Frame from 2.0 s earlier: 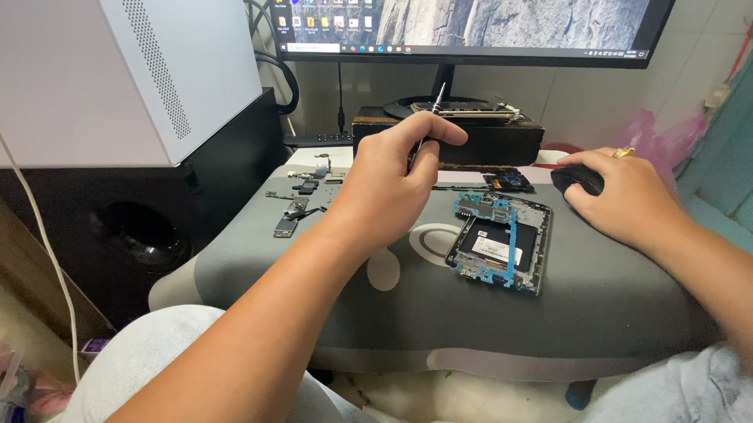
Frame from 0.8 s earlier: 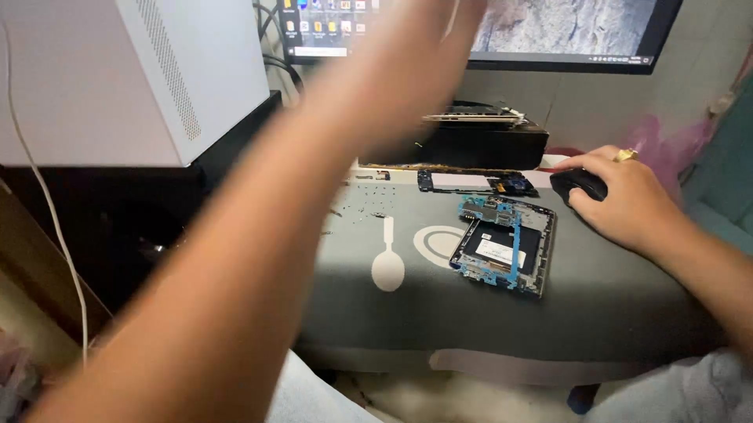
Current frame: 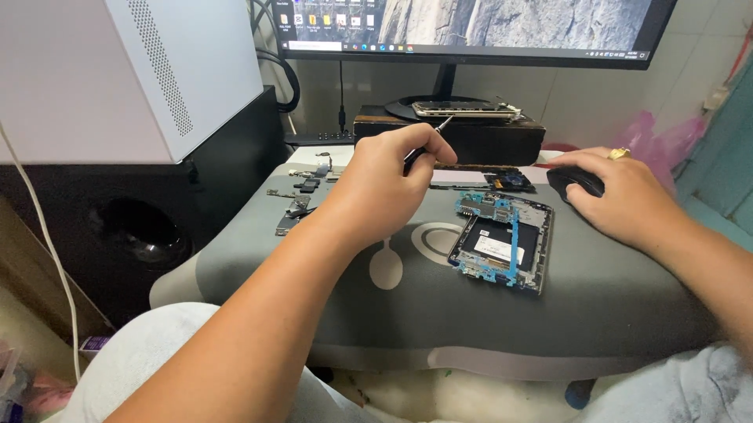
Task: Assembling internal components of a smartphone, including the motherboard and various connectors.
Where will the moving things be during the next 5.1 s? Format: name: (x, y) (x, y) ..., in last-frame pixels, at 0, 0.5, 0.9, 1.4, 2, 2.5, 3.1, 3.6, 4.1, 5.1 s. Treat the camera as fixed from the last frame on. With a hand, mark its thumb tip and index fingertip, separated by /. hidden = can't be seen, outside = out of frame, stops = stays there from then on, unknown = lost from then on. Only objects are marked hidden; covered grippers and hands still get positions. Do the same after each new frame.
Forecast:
black precision screwdriver: (412, 157) (410, 157) (410, 158) (413, 157) (413, 159) (368, 134) (375, 137) (387, 136) (392, 136) (401, 146)
left hand: (423, 158)/(452, 171) (426, 157)/(451, 169) (426, 159)/(451, 169) (425, 159)/(450, 168) (416, 135)/(445, 127) (395, 87)/(421, 137) (408, 92)/(436, 144) (418, 90)/(450, 147) (406, 87)/(455, 148) (402, 91)/(448, 170)
right hand: (575, 188)/(548, 165) (578, 188)/(557, 169) stops

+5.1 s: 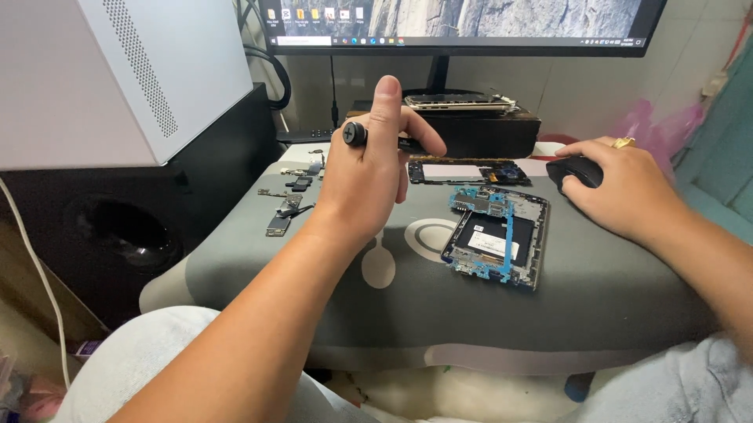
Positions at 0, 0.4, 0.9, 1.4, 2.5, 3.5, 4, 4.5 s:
black precision screwdriver: (388, 141) (386, 141) (389, 142) (391, 154) (416, 163) (351, 126) (355, 126) (369, 131)
left hand: (387, 83)/(439, 164) (381, 83)/(430, 160) (385, 85)/(434, 161) (402, 87)/(423, 184) (452, 143)/(427, 208) (369, 87)/(378, 144) (379, 102)/(366, 118) (390, 130)/(379, 121)

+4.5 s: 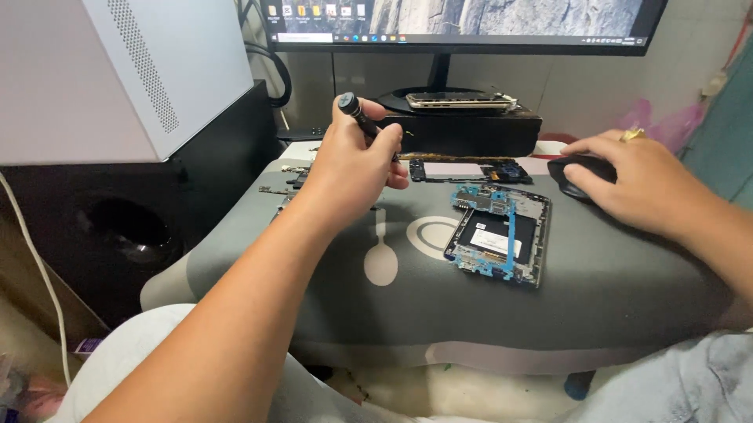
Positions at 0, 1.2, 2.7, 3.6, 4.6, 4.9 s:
black precision screwdriver: (371, 129) (382, 127) (439, 162) (457, 208) (462, 214) (462, 214)
blue phone motherboard: (488, 200) (487, 200) (508, 171) (529, 196) (519, 198) (518, 197)
left hand: (392, 128)/(381, 119) (403, 131)/(389, 111) (510, 186)/(453, 201) (498, 249)/(484, 244) (501, 247)/(478, 252) (499, 247)/(484, 249)
right hand: (572, 171)/(560, 157) (489, 248)/(459, 206) (506, 178)/(524, 146) (529, 211)/(544, 183) (524, 210)/(529, 181) (524, 214)/(525, 187)

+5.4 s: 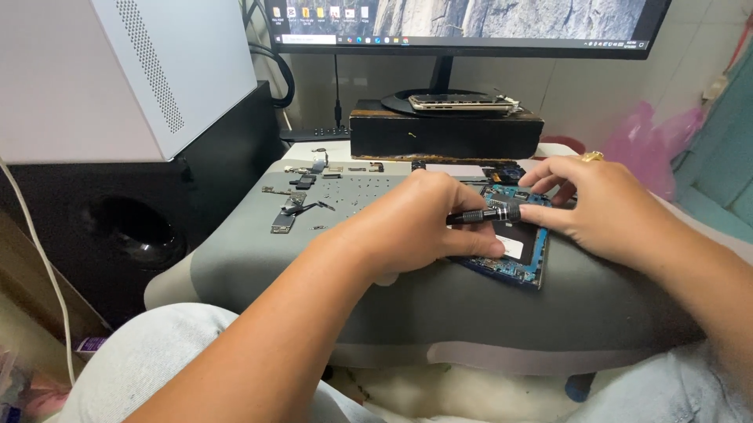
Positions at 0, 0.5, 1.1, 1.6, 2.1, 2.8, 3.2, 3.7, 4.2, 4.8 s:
black precision screwdriver: (464, 217) (469, 221) (464, 220) (469, 222) (454, 202) (442, 210) (442, 208) (461, 191) (453, 146) (443, 143)
blue phone motherboard: (519, 199) (519, 197) (515, 196) (519, 197) (517, 198) (514, 200) (516, 201) (523, 208) (522, 122) (516, 146)
smartphone chassis with white label: (506, 237) (507, 236) (504, 235) (509, 235) (504, 235) (502, 231) (501, 233) (516, 224) (526, 167) (536, 217)
left hand: (501, 252)/(478, 253) (507, 253)/(493, 258) (500, 256)/(493, 255) (498, 251)/(497, 257) (481, 223)/(470, 233) (474, 219)/(461, 231) (477, 221)/(459, 231) (486, 207)/(450, 221) (482, 159)/(471, 194) (486, 146)/(477, 161)
right hand: (524, 215)/(525, 193) (526, 207)/(526, 189) (527, 209)/(527, 199) (546, 259)/(531, 238) (508, 215)/(507, 177) (512, 286)/(503, 262) (511, 288)/(502, 256) (541, 254)/(531, 240) (581, 149)/(550, 146) (516, 160)/(507, 155)

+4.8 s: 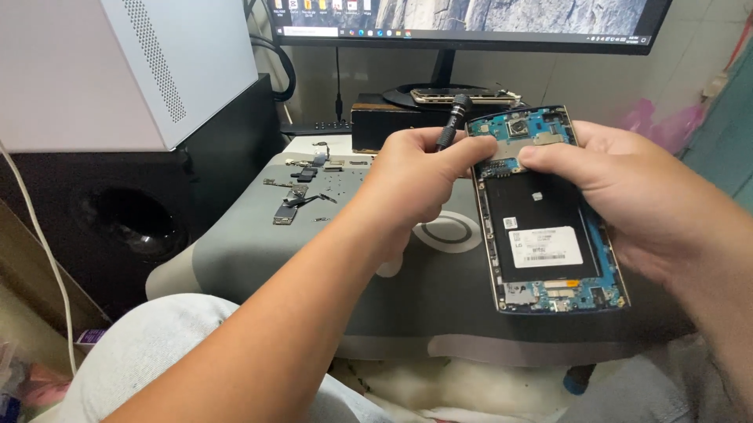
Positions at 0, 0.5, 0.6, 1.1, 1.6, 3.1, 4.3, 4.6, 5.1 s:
black precision screwdriver: (447, 136) (444, 137) (431, 133) (279, 71) (282, 66) (425, 141) (431, 188) (432, 194) (425, 188)
blue phone motherboard: (522, 139) (515, 142) (513, 151) (452, 215) (453, 222) (453, 222) hidden hidden hidden
smartphone chassis with white label: (541, 210) (536, 210) (546, 213) (502, 215) (499, 220) stops
black phone rear frame with blue camera surround: (474, 164) (474, 164) (474, 164) (474, 164) (474, 164) (512, 176) (507, 214) stops
left hand: (491, 139)/(481, 155) (494, 140)/(471, 157) (480, 123)/(444, 132) (289, 58)/(324, 75) (292, 58)/(329, 69) (477, 209)/(466, 147) (473, 231)/(458, 205) (474, 239)/(456, 195) (453, 214)/(446, 205)
right hand: (520, 154)/(511, 150) (516, 157)/(500, 162) (516, 167)/(500, 172) (458, 206)/(436, 194) (468, 205)/(462, 224) (591, 172)/(580, 181) (593, 226)/(570, 223) (588, 223)/(567, 226) (494, 200)/(499, 179)

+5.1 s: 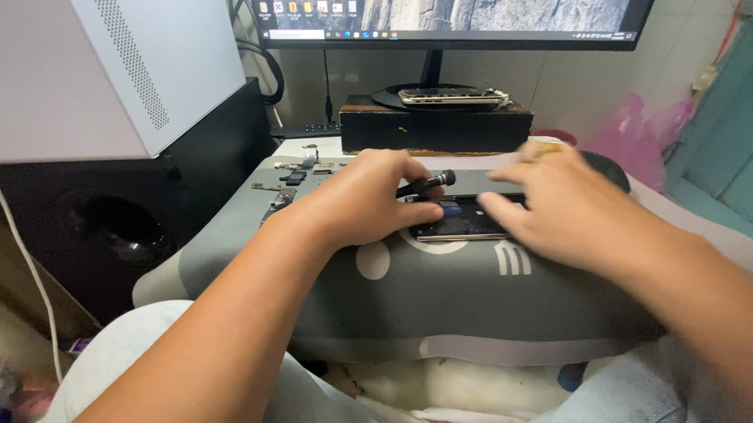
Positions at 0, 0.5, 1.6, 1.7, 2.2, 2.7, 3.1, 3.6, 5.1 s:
black precision screwdriver: (413, 188) (386, 159) (416, 122) (415, 116) (405, 99) (434, 105) (418, 106) (415, 107) (470, 149)
smartphone chassis with white label: (488, 221) (472, 219) (504, 215) (504, 215) (484, 207) (510, 178) (481, 139) (480, 92) (564, 122)
black phone rear frame with blue camera surround: (488, 215) (476, 214) (512, 210) (511, 211) (492, 204) (521, 174) (489, 136) (490, 88) (570, 120)
left hand: (440, 213)/(435, 204) (395, 167)/(408, 178) (454, 121)/(458, 137) (452, 117)/(447, 135) (442, 98)/(443, 116) (470, 92)/(459, 127) (451, 96)/(463, 118) (447, 93)/(448, 126) (509, 142)/(501, 180)
right hand: (482, 198)/(488, 177) (440, 234)/(432, 187) (501, 89)/(502, 138) (495, 89)/(492, 139) (498, 121)/(482, 151) (545, 58)/(511, 101) (516, 101)/(501, 140) (507, 119)/(519, 194) (630, 13)/(590, 28)

